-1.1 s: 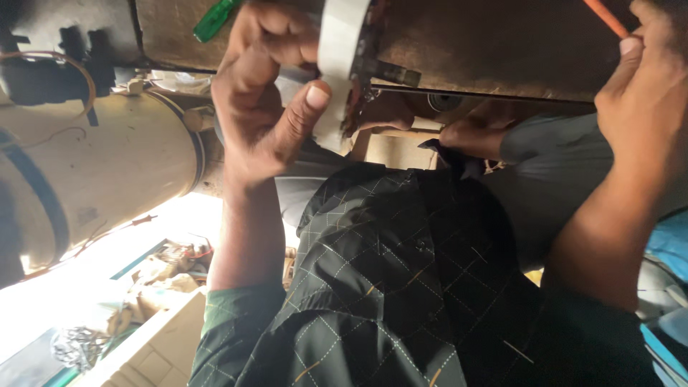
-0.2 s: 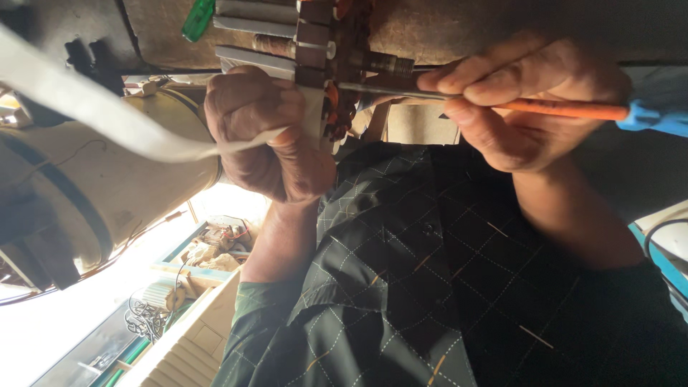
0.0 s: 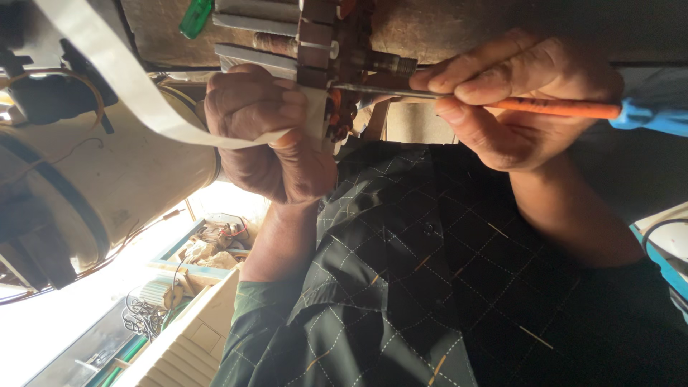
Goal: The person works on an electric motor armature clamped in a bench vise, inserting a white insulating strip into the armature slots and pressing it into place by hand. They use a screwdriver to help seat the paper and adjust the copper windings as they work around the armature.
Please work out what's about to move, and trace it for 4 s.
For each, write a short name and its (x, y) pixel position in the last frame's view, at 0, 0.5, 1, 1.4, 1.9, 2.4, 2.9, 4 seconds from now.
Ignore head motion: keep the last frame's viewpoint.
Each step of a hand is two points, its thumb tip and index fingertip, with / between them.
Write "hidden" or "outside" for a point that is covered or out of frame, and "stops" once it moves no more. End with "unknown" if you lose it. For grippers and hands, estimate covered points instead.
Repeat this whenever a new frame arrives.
white insulating paper strip: (145, 99) (132, 115) (144, 100) (133, 179) (272, 232) (266, 219) stops
orange screwdriver with blue handle: (559, 108) (541, 118) (487, 144) (551, 132) (519, 167) (552, 84) (521, 136) (486, 107)
left hand: (296, 134)/(296, 116) (296, 135)/(296, 115) (295, 119)/(296, 105) (309, 128)/(297, 118) (310, 112)/(299, 105) (301, 141)/(289, 114) (313, 140)/(289, 114) (314, 130)/(286, 101)
right hand: (459, 115)/(472, 80) (461, 97)/(457, 77) (402, 122)/(406, 106) (443, 116)/(468, 100) (420, 130)/(446, 129) (443, 104)/(462, 99) (404, 110)/(439, 104) (375, 89)/(401, 80)

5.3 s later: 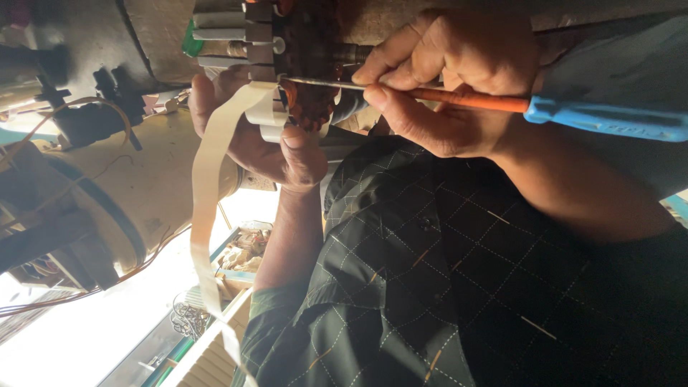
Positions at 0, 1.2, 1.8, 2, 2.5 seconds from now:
motor armature with copper windings: (288, 59) (315, 48) (322, 62) (316, 53) (321, 45)
white insulating paper strip: (204, 204) (353, 212) (360, 212) (320, 206) (310, 207)
orange screwdriver with blue handle: (495, 102) outside (680, 79) (537, 91) (519, 79)
left hand: (296, 134)/(199, 81) (376, 161)/(284, 62) (363, 132)/(261, 72) (338, 131)/(252, 87) (331, 130)/(257, 93)
right hand: (377, 90)/(406, 80) outside (592, 77)/(586, 68) (461, 79)/(476, 69) (441, 73)/(459, 66)

